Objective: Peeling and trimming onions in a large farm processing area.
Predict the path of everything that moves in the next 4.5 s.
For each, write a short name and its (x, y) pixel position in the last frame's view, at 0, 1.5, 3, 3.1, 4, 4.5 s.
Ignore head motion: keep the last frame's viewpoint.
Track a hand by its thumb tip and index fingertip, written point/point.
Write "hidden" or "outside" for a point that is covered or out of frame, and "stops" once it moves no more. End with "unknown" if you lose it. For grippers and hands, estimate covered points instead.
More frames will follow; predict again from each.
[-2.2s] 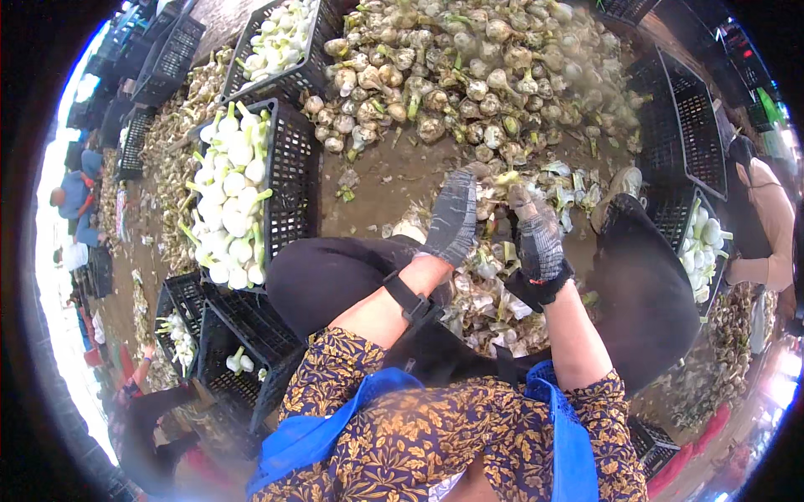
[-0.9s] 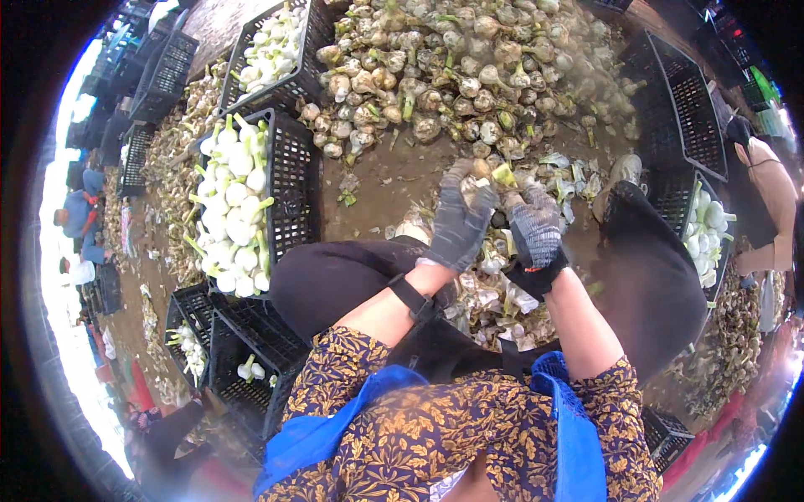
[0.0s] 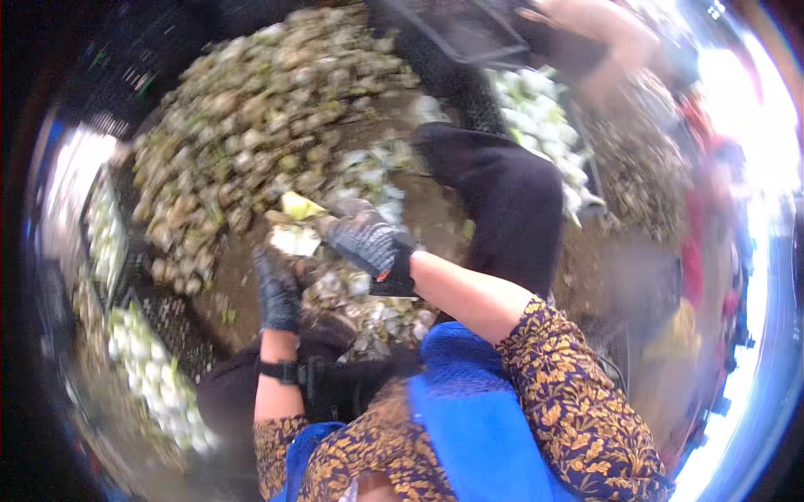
heap of onion peels: (364, 282) (364, 282) (431, 324) stops
left hand: (265, 246)/(282, 235) (195, 270)/(211, 266) (395, 310)/(394, 306) (386, 302)/(386, 300) (201, 283)/(216, 267) (294, 258)/(297, 235)
right hand: (325, 221)/(323, 218) (581, 117)/(566, 101) (405, 295)/(411, 281) (409, 291)/(418, 280) (293, 209)/(273, 195) (264, 195)/(269, 182)

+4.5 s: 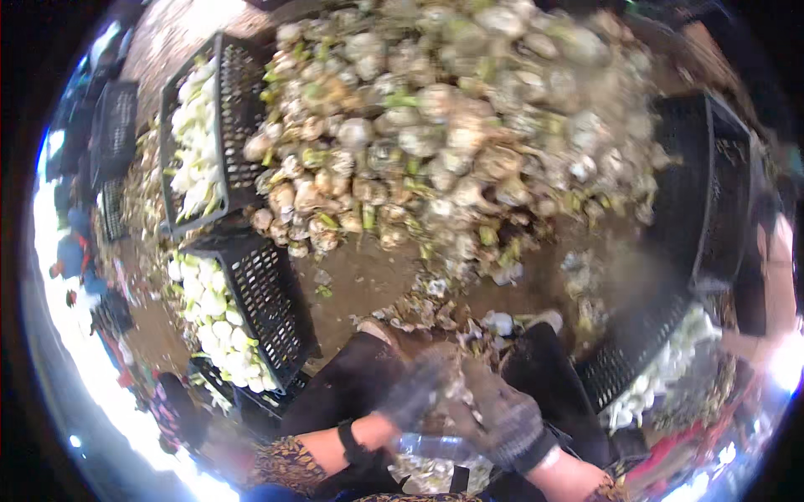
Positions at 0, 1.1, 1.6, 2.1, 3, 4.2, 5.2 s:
small wooden stool with taped cushion: hidden (457, 450) (457, 450) (448, 427) (396, 439) (333, 426) (333, 426)
left hand: (440, 384)/(455, 363) outside outside (439, 484)/(450, 472) (403, 500)/(410, 491) outside outside
right hand: (466, 408)/(475, 371) outside outside (433, 438)/(427, 436) (362, 451)/(364, 442) (292, 477)/(293, 473) outside/(280, 495)

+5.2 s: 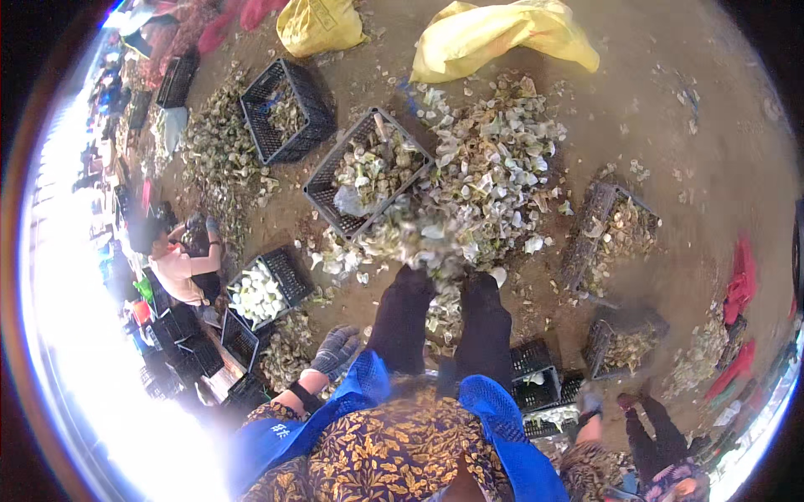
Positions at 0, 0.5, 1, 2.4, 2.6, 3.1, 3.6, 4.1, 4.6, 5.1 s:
empty yellow woven sack: (502, 38) (502, 38) (502, 38) (484, 1) outside outside outside outside (437, 40) (437, 40)
left hand: (355, 343)/(354, 332) (313, 326)/(312, 323) (368, 217)/(369, 217) (461, 163)/(458, 172) (470, 176)/(466, 185) (420, 187)/(415, 194) (459, 97)/(458, 110) (493, 147)/(493, 156) (420, 319)/(420, 322) (398, 196)/(395, 211)
right hand: (586, 384)/(588, 390) (597, 252)/(600, 245) (617, 285)/(619, 285) outside outside outside outside outside (419, 60)/(422, 58) (398, 126)/(402, 120)

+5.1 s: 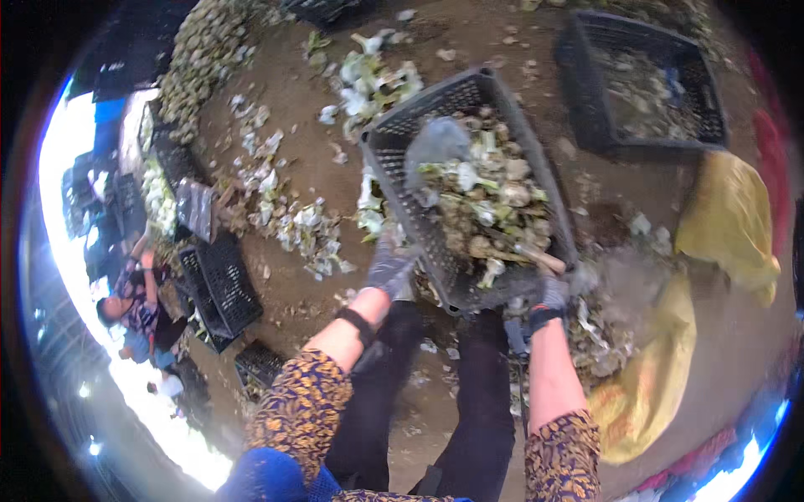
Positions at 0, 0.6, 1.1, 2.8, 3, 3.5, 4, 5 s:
gray crate with onion scraps and plastic bag: (469, 188) (529, 195) (561, 193) stops
heap of onion peels: (609, 307) (609, 307) (609, 307) (449, 265) (470, 251) (558, 350) (463, 308) hidden
left hand: (420, 251)/(403, 228) (487, 269)/(488, 258) (344, 332)/(355, 309) (296, 319)/(310, 315) (318, 326)/(331, 323) (356, 344)/(363, 338) (309, 331)/(317, 320) (259, 205)/(272, 203)
right hand: (539, 260)/(548, 259) (629, 243)/(627, 241) (362, 179)/(371, 137) (409, 264)/(424, 239) (408, 265)/(417, 243) (541, 346)/(558, 331) (390, 315)/(397, 304) (359, 50)/(366, 40)

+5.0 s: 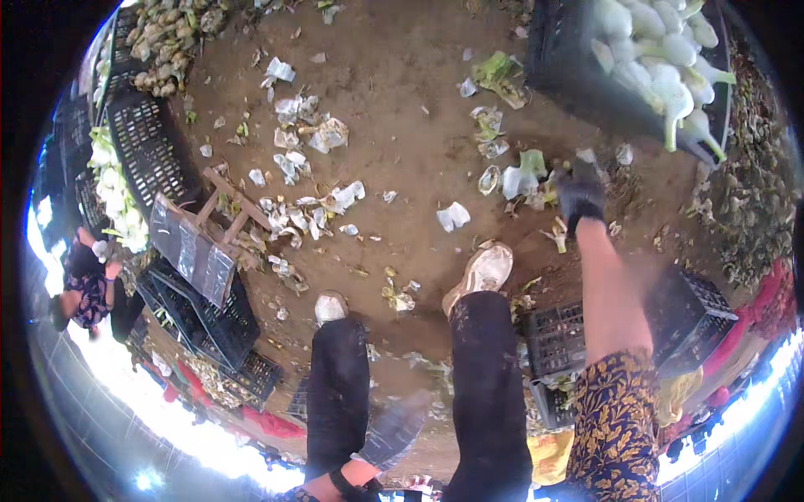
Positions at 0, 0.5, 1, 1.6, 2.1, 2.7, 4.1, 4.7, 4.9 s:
heap of onion peels: hidden hidden hidden hidden hidden (500, 387) (548, 390) stops
left hand: (419, 418)/(422, 401) (424, 398)/(428, 375) (329, 389)/(337, 366) (319, 410)/(336, 391) (369, 423)/(375, 410) (376, 435)/(381, 422) (371, 426)/(372, 413) (559, 385)/(576, 359) (572, 353)/(574, 328)
right hand: (560, 170)/(571, 153) (611, 90)/(638, 44) (281, 162)/(289, 127) (513, 162)/(527, 157) (482, 332)/(502, 314) (491, 375)/(512, 365) (476, 427)/(480, 426) (541, 437)/(549, 437) (570, 410)/(577, 410)

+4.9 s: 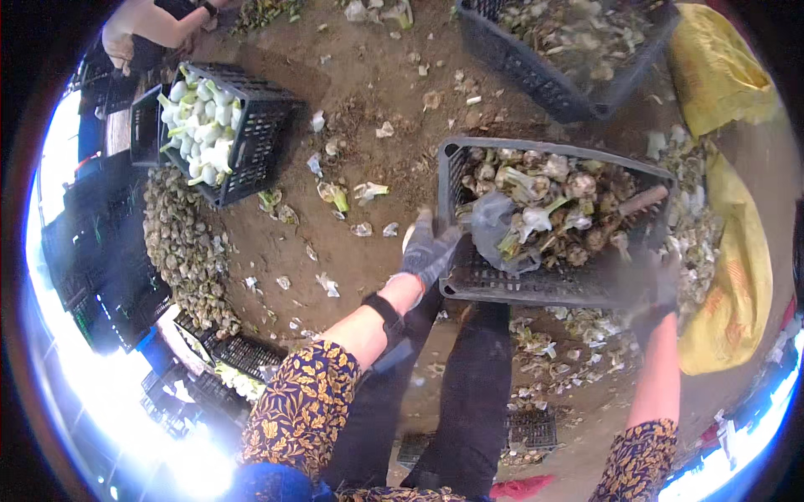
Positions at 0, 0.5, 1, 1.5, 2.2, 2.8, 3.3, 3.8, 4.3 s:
gray crate with onion scraps and plastic bag: (553, 223) (502, 218) (395, 140) (386, 146) stops
left hand: (454, 233)/(436, 216) (380, 198)/(376, 196) (278, 182)/(270, 170) (328, 364)/(313, 330) (255, 457)/(242, 432) (199, 398)/(193, 363) (314, 494)/(301, 464) (653, 459)/(651, 442) (608, 475)/(604, 455)
right hand: (652, 256)/(667, 245) (627, 236)/(632, 226) (511, 209)/(534, 193) (508, 469)/(502, 468) (519, 481)/(512, 476) (536, 469)/(531, 465) (529, 472)/(523, 470) outside (620, 481)/(614, 477)

